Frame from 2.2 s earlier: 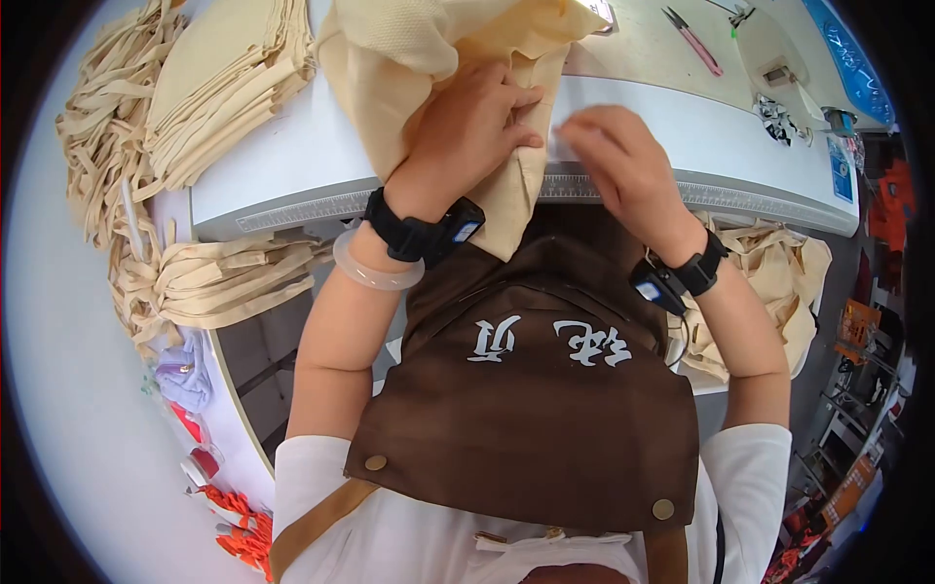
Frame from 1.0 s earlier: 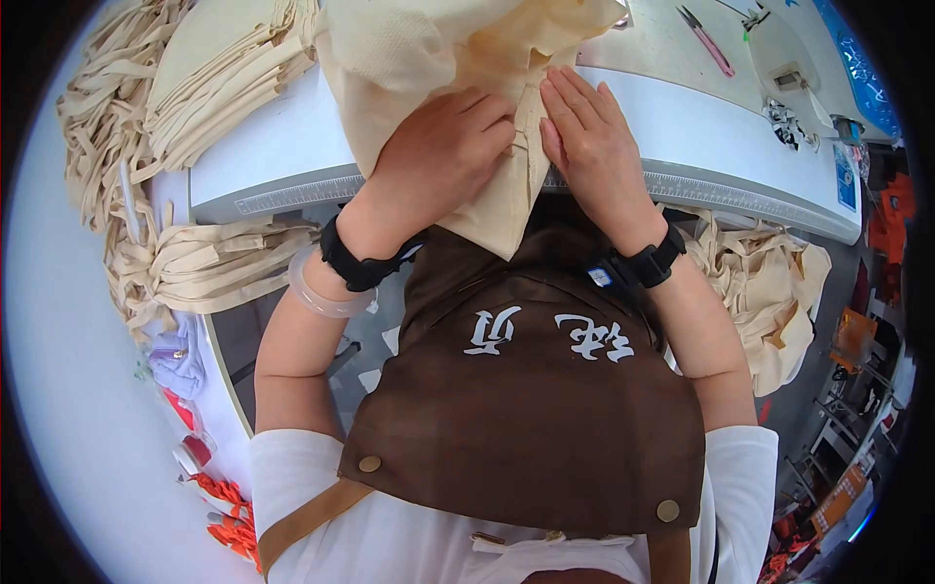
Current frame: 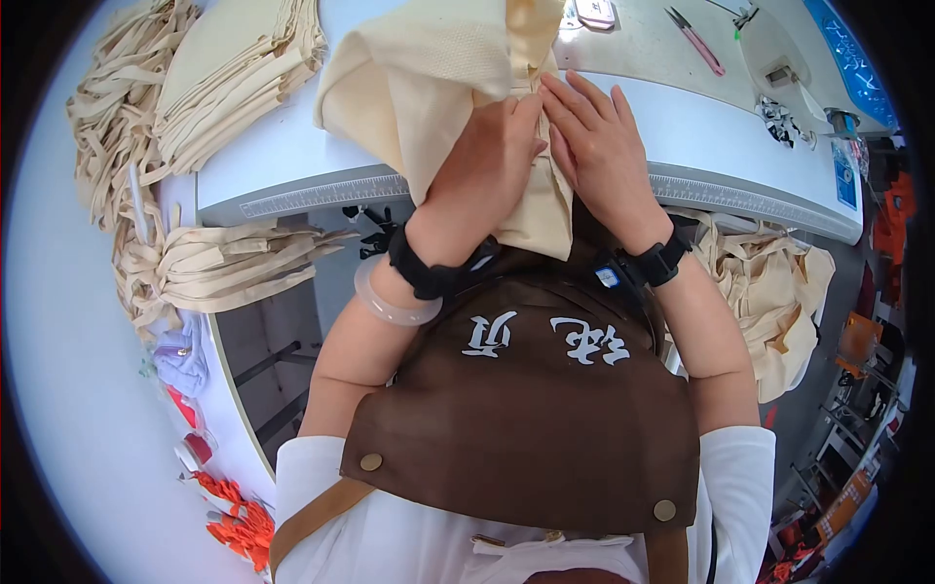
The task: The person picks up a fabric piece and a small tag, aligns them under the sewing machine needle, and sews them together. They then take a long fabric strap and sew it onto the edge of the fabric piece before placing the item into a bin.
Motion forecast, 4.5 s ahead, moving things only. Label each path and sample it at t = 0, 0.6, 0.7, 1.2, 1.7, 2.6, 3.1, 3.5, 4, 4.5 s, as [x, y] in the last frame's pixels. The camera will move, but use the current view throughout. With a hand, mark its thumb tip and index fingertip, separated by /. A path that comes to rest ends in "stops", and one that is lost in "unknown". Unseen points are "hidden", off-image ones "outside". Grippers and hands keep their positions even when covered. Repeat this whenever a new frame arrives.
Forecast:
cream fabric bag: [453, 88] [449, 74] [445, 74] [444, 82] [449, 81] [456, 3] outside outside outside [471, 6]
left hand: [539, 146]/[533, 123] [518, 131]/[509, 101] [532, 132]/[549, 87] [529, 144]/[548, 72] [532, 142]/[532, 66] [541, 63]/outside [557, 52]/[513, 1] [561, 52]/outside [554, 49]/outside [539, 66]/[556, 44]
right hand: [552, 131]/[545, 92] [550, 132]/[546, 93] [553, 135]/[547, 94] [550, 133]/[544, 90] [565, 159]/[547, 116] [571, 82]/[557, 35] [582, 79]/[565, 24] [584, 73]/[566, 23] [580, 69]/[566, 26] [595, 83]/[578, 46]

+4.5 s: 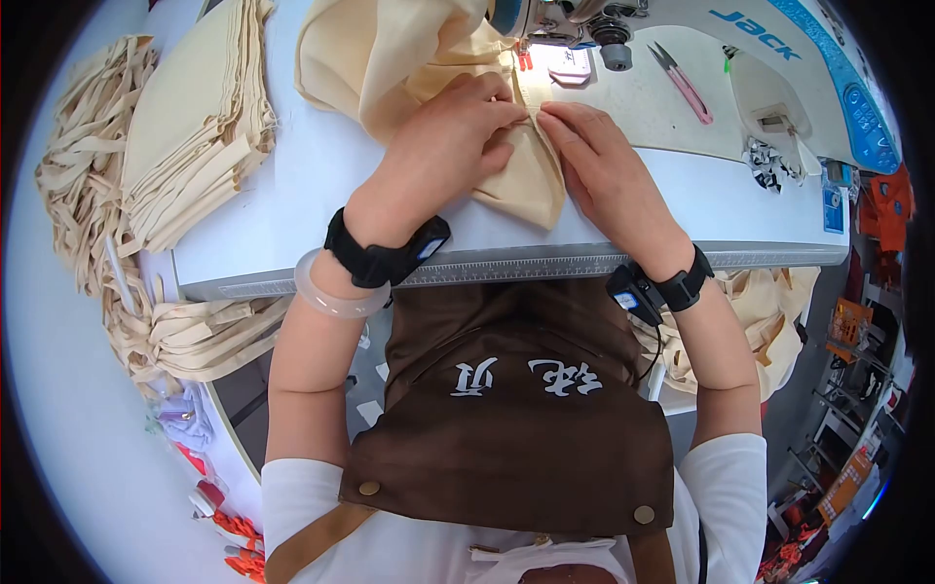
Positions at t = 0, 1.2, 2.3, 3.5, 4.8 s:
cream fabric bag: [424, 76] [421, 84] [423, 84] [418, 72] [418, 57]
left hand: [504, 144]/[522, 115] [509, 133]/[520, 115] [507, 136]/[529, 111] [504, 133]/[523, 103] [259, 315]/[270, 309]
right hand: [567, 159]/[547, 118] [549, 147]/[562, 126] [547, 135]/[539, 116] [548, 141]/[546, 112] [573, 155]/[551, 135]

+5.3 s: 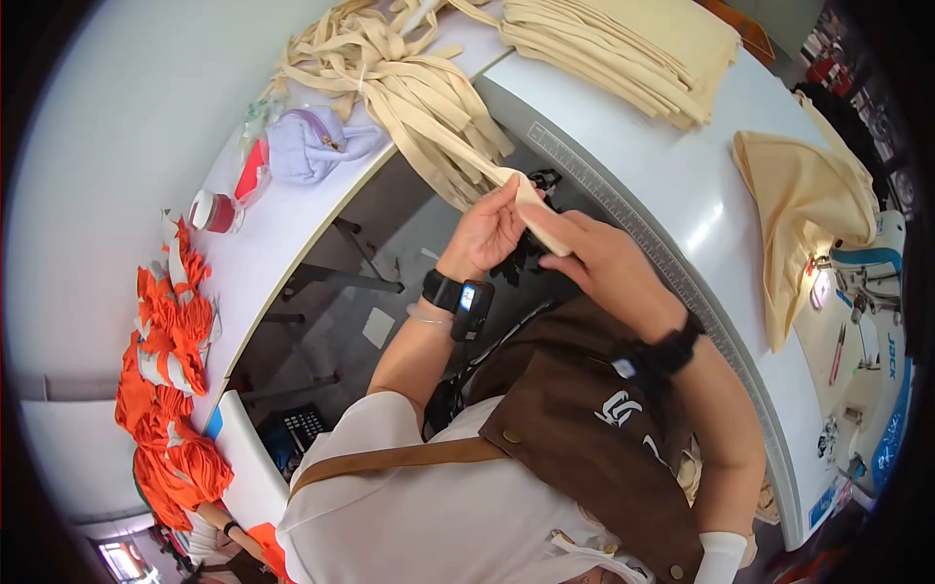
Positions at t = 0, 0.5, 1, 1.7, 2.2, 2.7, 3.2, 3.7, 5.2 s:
cream fabric bag: [796, 204] [796, 204] [796, 204] [796, 204] [799, 220] [783, 218] [783, 217] [782, 214] [783, 206]
long cream fabric strap: [460, 150] [599, 240] [649, 413] [720, 439] stops
left hand: [503, 180]/[523, 177] [422, 116]/[433, 110] [659, 378]/[633, 386] [788, 362]/[772, 372] [802, 306]/[815, 303] [787, 307]/[802, 304] [786, 309]/[801, 304] [783, 306]/[800, 303] [791, 301]/[806, 292]
right hand: [556, 265]/[530, 214] [788, 414]/[781, 403] [819, 471]/[811, 478] [791, 379]/[777, 383] [829, 350]/[817, 365] [813, 294]/[815, 302] [812, 289]/[816, 298] [809, 290]/[814, 295] [814, 287]/[820, 282]

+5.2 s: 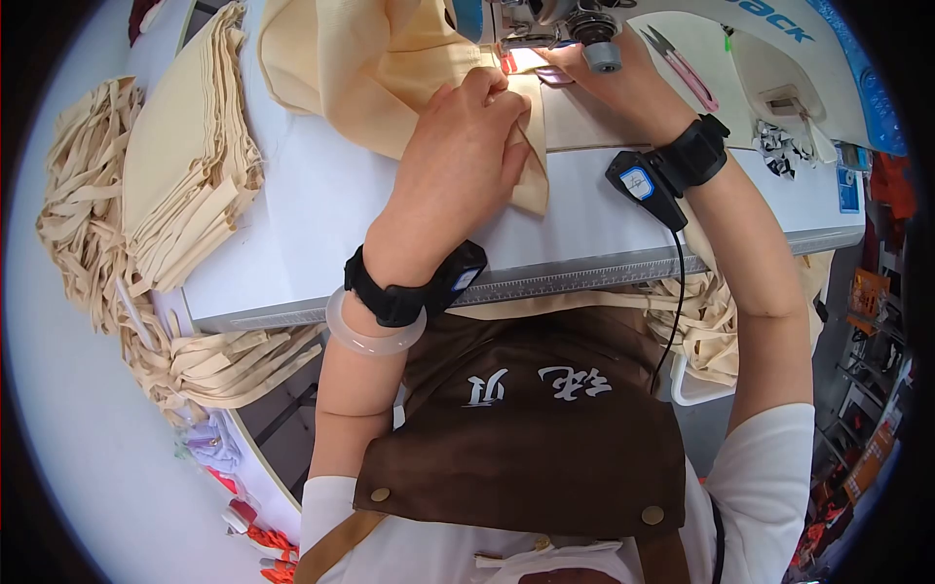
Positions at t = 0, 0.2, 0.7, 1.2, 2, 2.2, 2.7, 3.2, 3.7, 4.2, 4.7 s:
cream fabric bag: [387, 76] [388, 66] [390, 64] [420, 67] [363, 52] [300, 58] [397, 213] [412, 250] [407, 246] [414, 245] [417, 243]
long cream fabric strap: [650, 302] [651, 301] [659, 299] [717, 263] stops
left hand: [517, 142]/[522, 103] [515, 131]/[519, 97] [488, 98]/[489, 91] [417, 95]/[410, 89] [258, 96]/[345, 54] [213, 123]/[325, 66] [520, 248]/[471, 241] [518, 337]/[543, 263] [516, 314]/[573, 277] [532, 309]/[570, 290] [547, 301]/[533, 272]
right hand: [549, 57]/[552, 38] [548, 43]/[542, 22] [574, 72]/[591, 39] [548, 200]/[545, 148] [442, 95]/[459, 82] [412, 198]/[402, 183] [521, 356]/[520, 353] [598, 262]/[588, 209] [576, 262]/[541, 205] [570, 258]/[540, 207] [566, 252]/[537, 214]

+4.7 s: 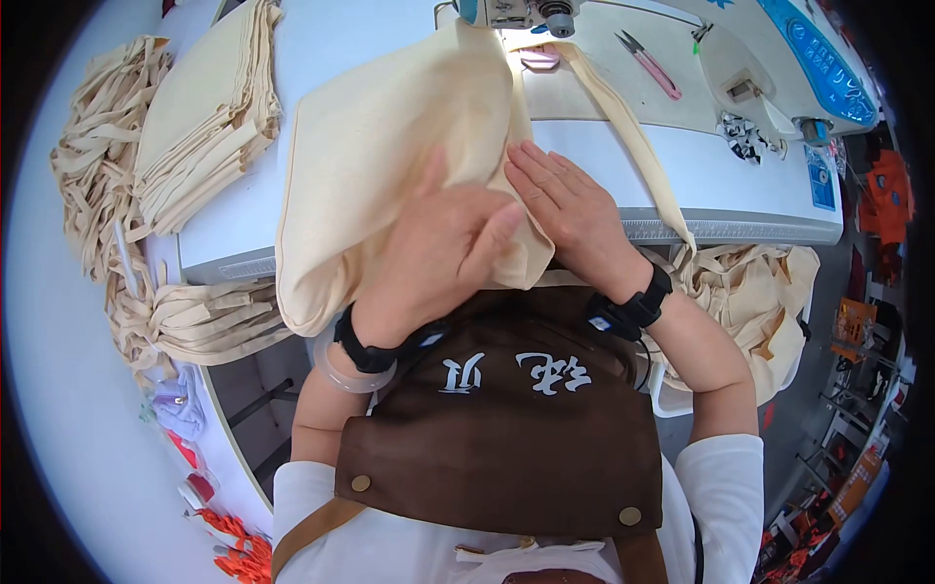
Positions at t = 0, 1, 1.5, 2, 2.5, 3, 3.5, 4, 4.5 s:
cream fabric bag: [409, 161] [399, 144] [392, 148] [388, 138] [381, 104] [375, 71] [398, 75] [403, 106] [414, 120]
left hand: [518, 228]/[507, 206] [508, 161]/[533, 114] [509, 145]/[484, 77] [514, 148]/[464, 51] [505, 117]/[463, 32] [506, 70]/[470, 20] [449, 155]/[444, 137] [478, 197]/[488, 175] [504, 211]/[515, 196]
right hand: [540, 205]/[514, 165] [543, 213]/[526, 178] [547, 225]/[536, 196] [547, 231]/[532, 193] [542, 189]/[514, 154] [533, 139]/[521, 116] [537, 138]/[513, 111] [545, 203]/[531, 179] [550, 186]/[518, 125]

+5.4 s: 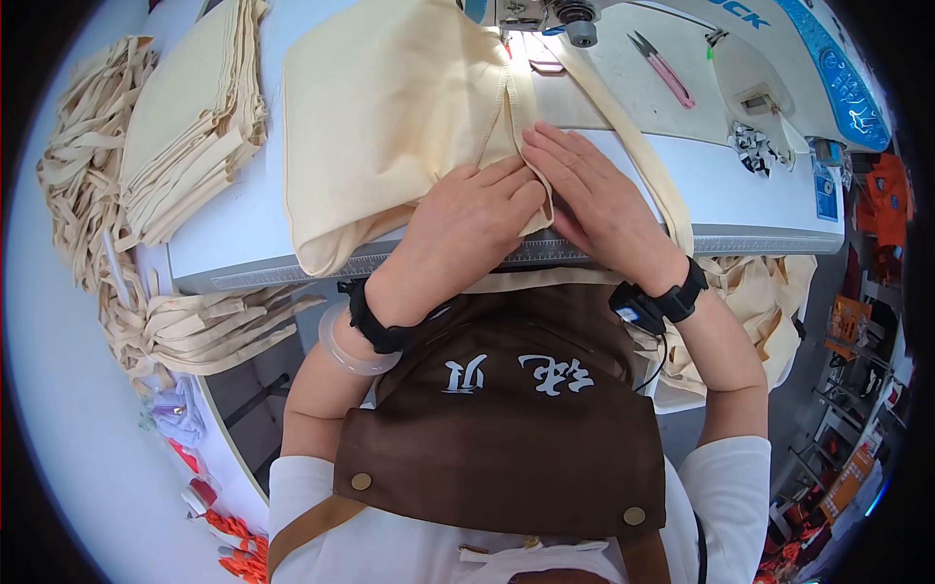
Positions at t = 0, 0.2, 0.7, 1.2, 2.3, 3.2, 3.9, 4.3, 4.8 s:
cream fabric bag: [409, 128] [411, 130] [412, 127] [397, 111] [399, 109] [389, 58] [391, 32] [386, 102] [395, 104]
left hand: [517, 222]/[530, 205] [517, 226]/[531, 206] [533, 226]/[533, 196] [490, 154]/[534, 95] [510, 172]/[506, 90] [497, 102]/[486, 36] [430, 77]/[451, 65] [499, 221]/[502, 221] [485, 202]/[506, 166]
right hand: [554, 209]/[528, 147] [552, 209]/[527, 148] [557, 202]/[525, 158] [565, 211]/[534, 164] [552, 221]/[537, 196] [546, 157]/[534, 140] [543, 144]/[529, 114] [527, 194]/[515, 170] [563, 192]/[554, 142]

